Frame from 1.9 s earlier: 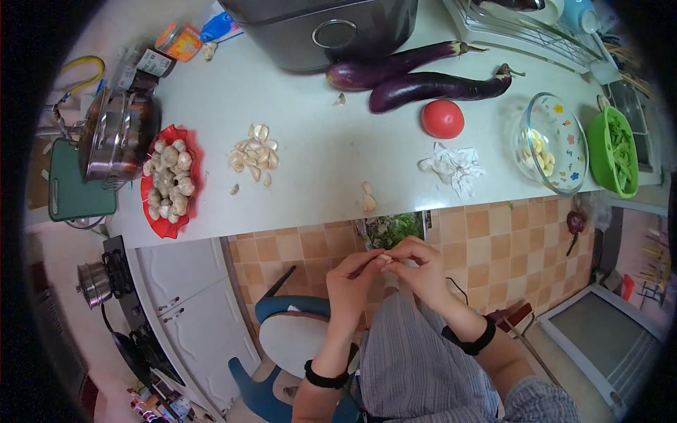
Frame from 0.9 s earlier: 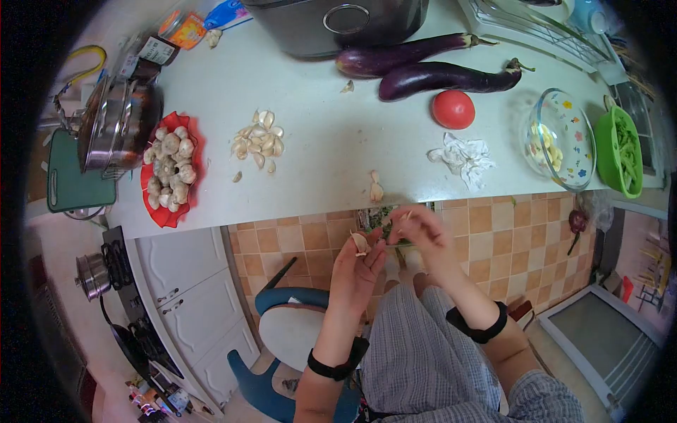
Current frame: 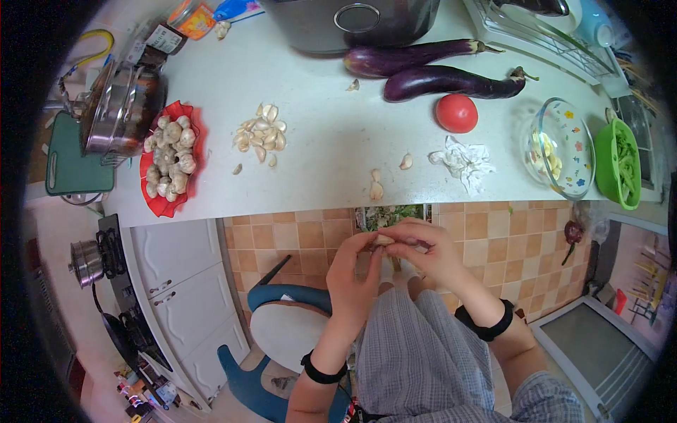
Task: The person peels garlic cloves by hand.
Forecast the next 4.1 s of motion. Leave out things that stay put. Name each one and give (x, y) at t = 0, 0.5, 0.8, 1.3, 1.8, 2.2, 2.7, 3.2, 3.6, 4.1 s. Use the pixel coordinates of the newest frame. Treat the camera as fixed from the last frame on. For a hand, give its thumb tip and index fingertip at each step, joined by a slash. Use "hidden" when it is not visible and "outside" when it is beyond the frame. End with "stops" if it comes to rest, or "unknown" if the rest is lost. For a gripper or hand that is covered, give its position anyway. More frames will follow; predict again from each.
garlic clove: (384, 240) (391, 249) (390, 251) (391, 245) (388, 248) (385, 252) (386, 246) (385, 239) (385, 231) (384, 222)
left hand: (376, 250)/(369, 235) (376, 257)/(384, 238) (378, 252)/(383, 240) (386, 255)/(386, 241) (389, 255)/(385, 243) (386, 260)/(381, 249) (379, 250)/(383, 246) (380, 242)/(383, 232) (383, 237)/(384, 226) (383, 227)/(383, 218)
right hand: (390, 251)/(383, 231) (397, 248)/(389, 240) (399, 249)/(388, 245) (403, 242)/(392, 248) (398, 247)/(395, 242) (392, 251)/(389, 247) (403, 244)/(397, 241) (406, 226)/(400, 216) (393, 231)/(386, 225) (389, 223)/(384, 218)

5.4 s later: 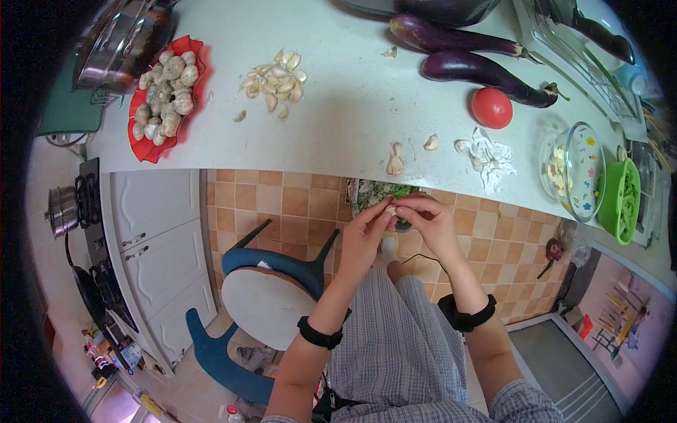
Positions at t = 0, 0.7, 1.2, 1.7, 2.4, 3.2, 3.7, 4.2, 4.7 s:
garlic clove: (390, 210) (398, 217) (389, 212) (388, 212) (389, 210) (390, 213) (397, 209) (398, 217) (404, 217)
left hand: (387, 214)/(388, 198) (392, 214)/(395, 210) (383, 215)/(388, 209) (384, 212)/(388, 208) (386, 213)/(382, 206) (386, 216)/(384, 209) (395, 213)/(396, 209) (393, 216)/(396, 216) (401, 226)/(401, 208)
right hand: (400, 212)/(396, 202) (406, 216)/(396, 213) (400, 214)/(395, 211) (398, 220)/(396, 211) (397, 220)/(394, 212) (398, 220)/(394, 213) (407, 216)/(402, 212) (410, 222)/(406, 218) (417, 221)/(416, 212)

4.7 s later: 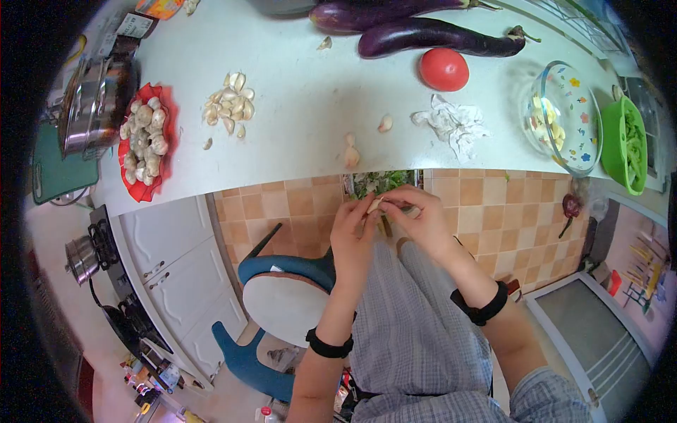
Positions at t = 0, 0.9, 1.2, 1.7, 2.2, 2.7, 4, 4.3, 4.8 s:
garlic clove: (374, 205) (366, 214) (369, 211) (375, 204) (378, 204) (379, 210) (369, 218) (368, 216) (363, 212)
small peeled garlic clove: (409, 211) (397, 213) (400, 213) (406, 214) (411, 215) (412, 227) (411, 222) (403, 225) (394, 219)
left hand: (374, 214)/(371, 196) (360, 221)/(358, 210) (366, 217)/(363, 206) (361, 210)/(373, 209) (365, 207)/(378, 210) (367, 214)/(379, 213) (358, 220)/(365, 215) (362, 220)/(366, 213) (359, 214)/(360, 209)
right hand: (387, 206)/(385, 198) (378, 215)/(379, 209) (382, 209)/(379, 207) (391, 201)/(385, 200) (391, 212)/(393, 209) (395, 233)/(399, 226) (390, 211)/(387, 199) (381, 223)/(377, 213) (375, 217)/(370, 206)

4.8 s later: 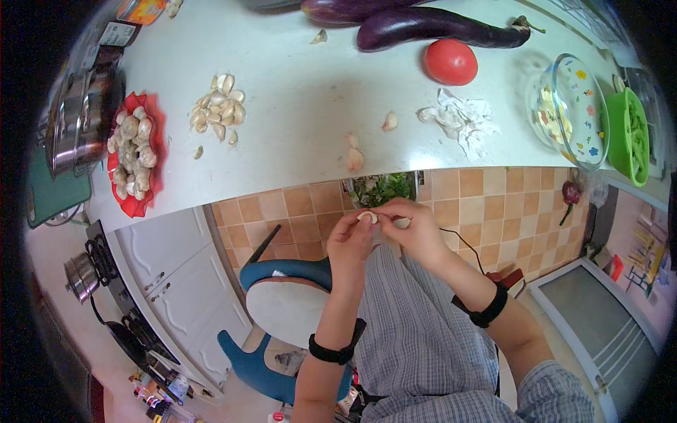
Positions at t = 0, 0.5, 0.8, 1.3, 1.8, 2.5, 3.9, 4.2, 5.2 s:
left hand: (364, 219)/(365, 213) (360, 221)/(359, 213) (361, 221)/(359, 214) (364, 221)/(363, 213) (360, 221)/(360, 206) (364, 223)/(365, 215) (374, 221)/(369, 212) (375, 221)/(370, 213) (378, 225)/(371, 208)
right hand: (381, 221)/(376, 210) (379, 223)/(375, 214) (376, 224)/(378, 216) (384, 216)/(386, 209) (389, 224)/(384, 210) (387, 228)/(384, 218) (392, 222)/(395, 214) (390, 222)/(391, 216) (394, 211)/(390, 199)

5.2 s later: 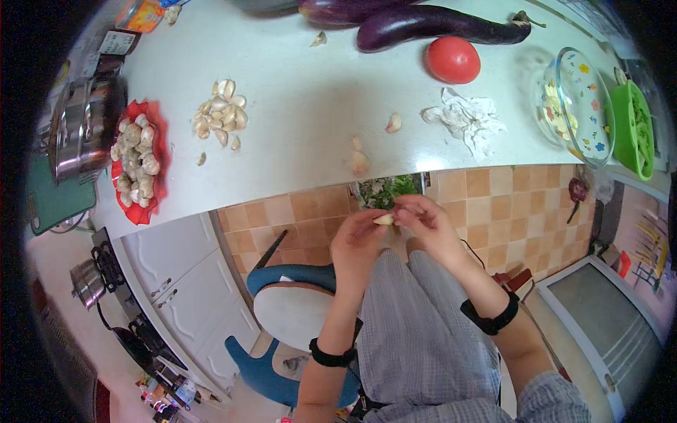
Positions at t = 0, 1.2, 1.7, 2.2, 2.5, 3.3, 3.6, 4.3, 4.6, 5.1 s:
garlic clove: (384, 220) (396, 227) (393, 242) (394, 251) (382, 242) (349, 227) (361, 230) (372, 226) (379, 224) (376, 221)
small peeled garlic clove: hidden hidden hidden hidden hidden hidden (400, 231) (406, 224) (416, 224) (430, 224)
left hand: (384, 229)/(377, 212) (391, 232)/(393, 222) (387, 246)/(390, 238) (390, 257)/(394, 247) (377, 251)/(380, 239) (345, 236)/(348, 225) (363, 236)/(358, 224) (373, 236)/(368, 228) (373, 232)/(373, 226) (368, 226)/(374, 217)
right hand: (400, 214)/(396, 202) (410, 233)/(410, 222) (405, 246)/(406, 237) (407, 257)/(407, 251) (395, 248)/(398, 242) (376, 236)/(370, 229) (377, 231)/(370, 221) (384, 222)/(384, 218) (392, 221)/(393, 214) (409, 215)/(407, 208)

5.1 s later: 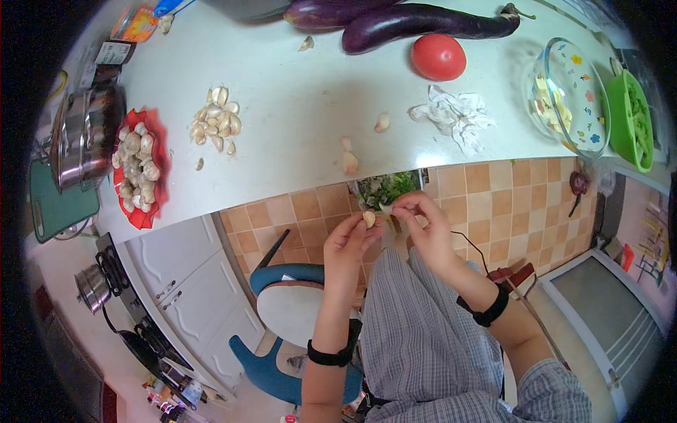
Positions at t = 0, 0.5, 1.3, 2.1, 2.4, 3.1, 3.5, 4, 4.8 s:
garlic clove: (369, 219) (369, 223) (387, 241) (622, 110) hidden hidden hidden hidden hidden
large unpeeled garlic clove: (350, 162) (350, 162) (350, 162) (350, 162) (350, 162) (337, 157) (359, 278) (416, 287) (409, 257)
left hand: (361, 224)/(367, 215) (357, 225)/(370, 215) (362, 236)/(371, 240) (298, 270)/(308, 271) (340, 277)/(346, 281) (318, 322)/(322, 315) (357, 358)/(336, 336) (402, 369)/(391, 349) (220, 170)/(217, 159)
right hand: (400, 212)/(399, 206) (399, 201)/(403, 189) (393, 237)/(399, 220) (621, 123)/(618, 110) (549, 160)/(552, 139) (336, 175)/(327, 163) (369, 324)/(345, 310) (433, 327)/(413, 321) (401, 283)/(393, 274)

